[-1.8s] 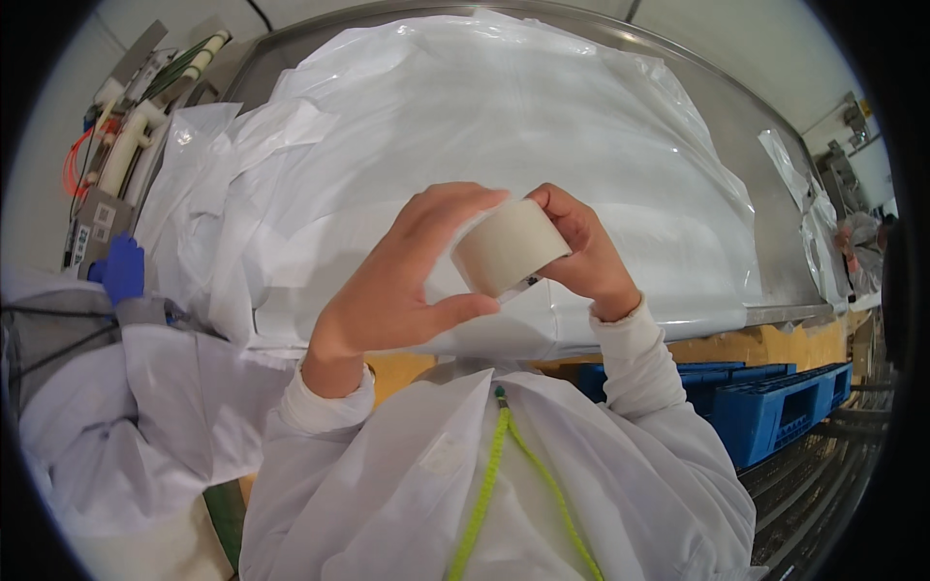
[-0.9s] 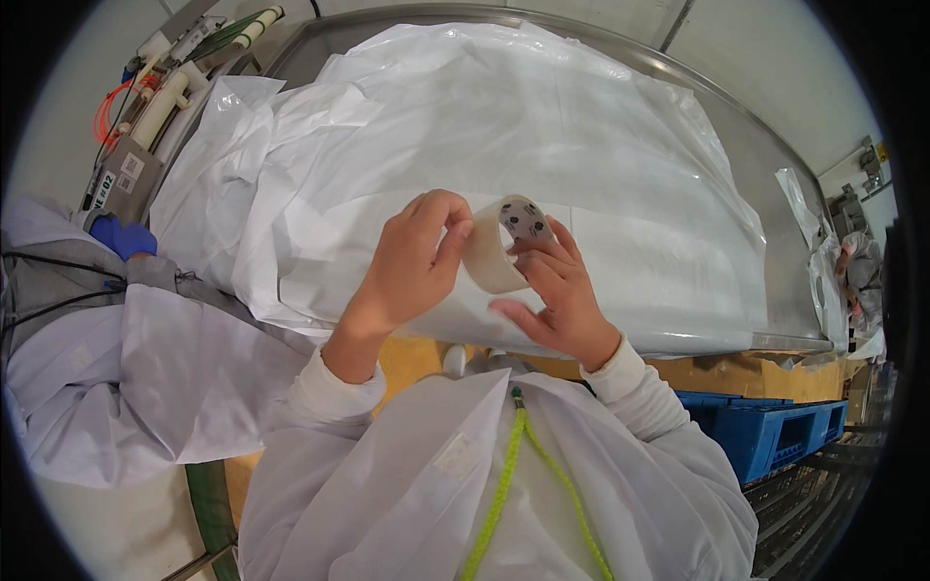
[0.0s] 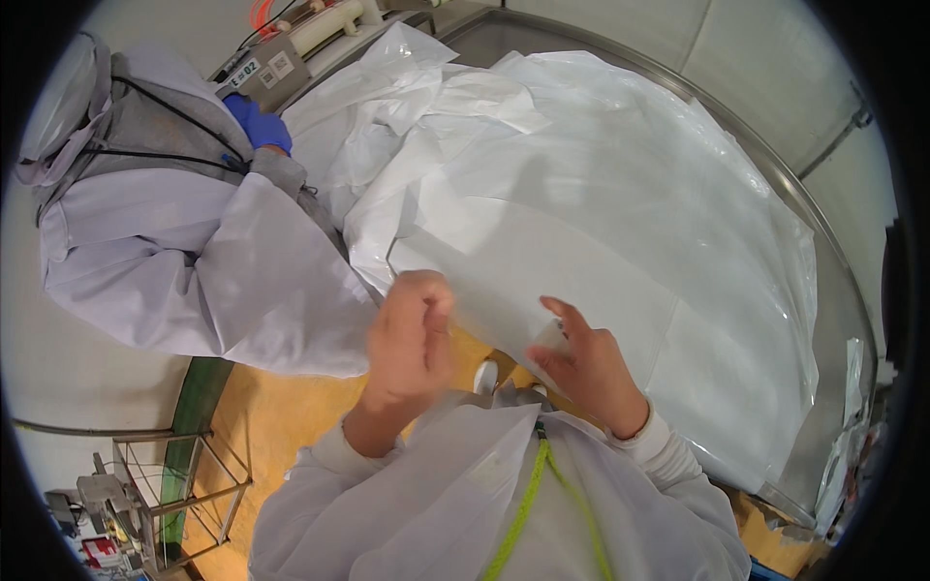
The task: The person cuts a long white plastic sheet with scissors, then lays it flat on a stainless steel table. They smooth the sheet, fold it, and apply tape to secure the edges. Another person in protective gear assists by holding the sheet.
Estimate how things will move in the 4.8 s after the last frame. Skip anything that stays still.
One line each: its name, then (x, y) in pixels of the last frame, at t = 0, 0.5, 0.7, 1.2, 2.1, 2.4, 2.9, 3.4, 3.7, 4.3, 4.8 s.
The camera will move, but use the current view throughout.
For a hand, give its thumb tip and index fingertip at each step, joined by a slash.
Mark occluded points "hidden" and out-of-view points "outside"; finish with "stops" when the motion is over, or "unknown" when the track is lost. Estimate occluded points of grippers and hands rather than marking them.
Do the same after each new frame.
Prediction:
roll of clear tape: (548, 346) (366, 322) (319, 300) (336, 258) (354, 255) (360, 260) (348, 258) (338, 261) (336, 251) (324, 254) (325, 257)
steel scissors: hidden hidden hidden hidden hidden (338, 160) (338, 160) (361, 186) hidden hidden hidden
crumpled white plastic sheet: (395, 138) (395, 138) (375, 128) (362, 126) (384, 87) (366, 103) stops
left hand: (430, 292)/(435, 292) (325, 355)/(328, 337) (308, 343)/(309, 323) (308, 305)/(311, 286) (282, 288)/(288, 271) (302, 292)/(302, 275) (327, 300)/(321, 285) (320, 299)/(318, 284) (322, 292)/(319, 278) stops
right hand: (536, 362)/(549, 297) (371, 204)/(381, 204) (364, 189)/(372, 176) (331, 164)/(329, 157) (322, 132)/(321, 132) (350, 183)/(348, 175) (360, 176)/(365, 172) (373, 175)/(376, 171) (371, 176)/(374, 173) (359, 175)/(362, 176) (368, 174)/(370, 171)

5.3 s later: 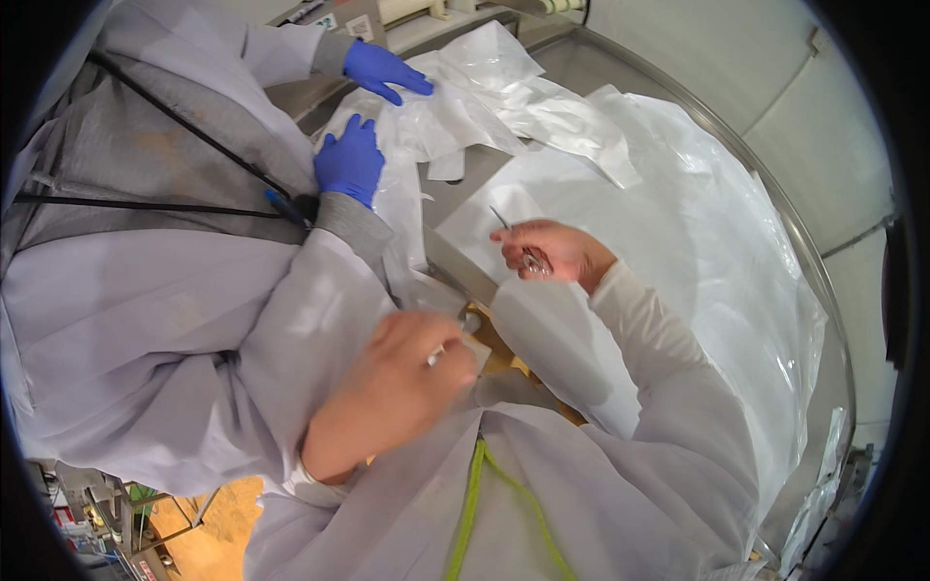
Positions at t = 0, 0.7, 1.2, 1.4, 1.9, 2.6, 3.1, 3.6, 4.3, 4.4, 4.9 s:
roll of clear tape: (474, 354) (625, 355) (619, 358) (610, 365) (613, 356) (596, 336) (593, 335) (593, 332) (595, 328) stops
steel scissors: (522, 248) (741, 405) (761, 416) (742, 411) (726, 397) (715, 378) (725, 381) (734, 385) (748, 389) stops
left hand: (459, 379)/(458, 372) (641, 241)/(644, 236) (661, 266)/(657, 259) (649, 281)/(643, 275) (641, 277)/(640, 275) (639, 259)/(633, 258) (645, 254)/(639, 251) (655, 239)/(645, 239) (645, 227)/(651, 229) (645, 225)/(651, 228) (654, 225)/(658, 226)
right hand: (506, 231)/(501, 242) (691, 375)/(683, 311) (710, 379)/(714, 316) (700, 380)/(700, 322) (696, 369)/(686, 324) (698, 350)/(683, 316) (688, 362)/(690, 310) (696, 361)/(700, 307) (705, 359)/(717, 301) stops

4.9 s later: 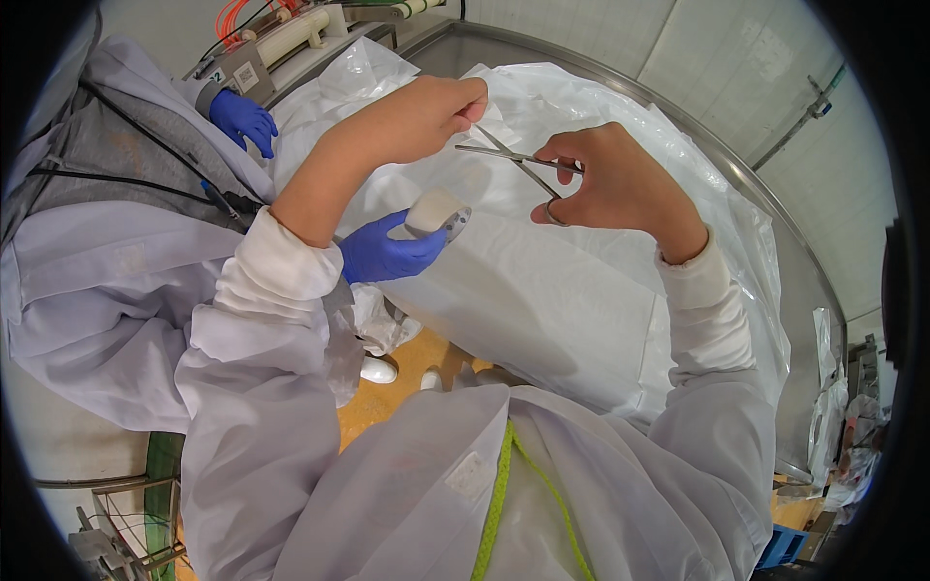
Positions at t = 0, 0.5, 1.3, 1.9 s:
left hand: (462, 122)/(461, 119) (455, 135)/(460, 118) (439, 137)/(464, 127) (436, 137)/(471, 122)
right hand: (550, 213)/(552, 164) (552, 210)/(554, 160) (552, 193)/(537, 162) (563, 173)/(529, 159)

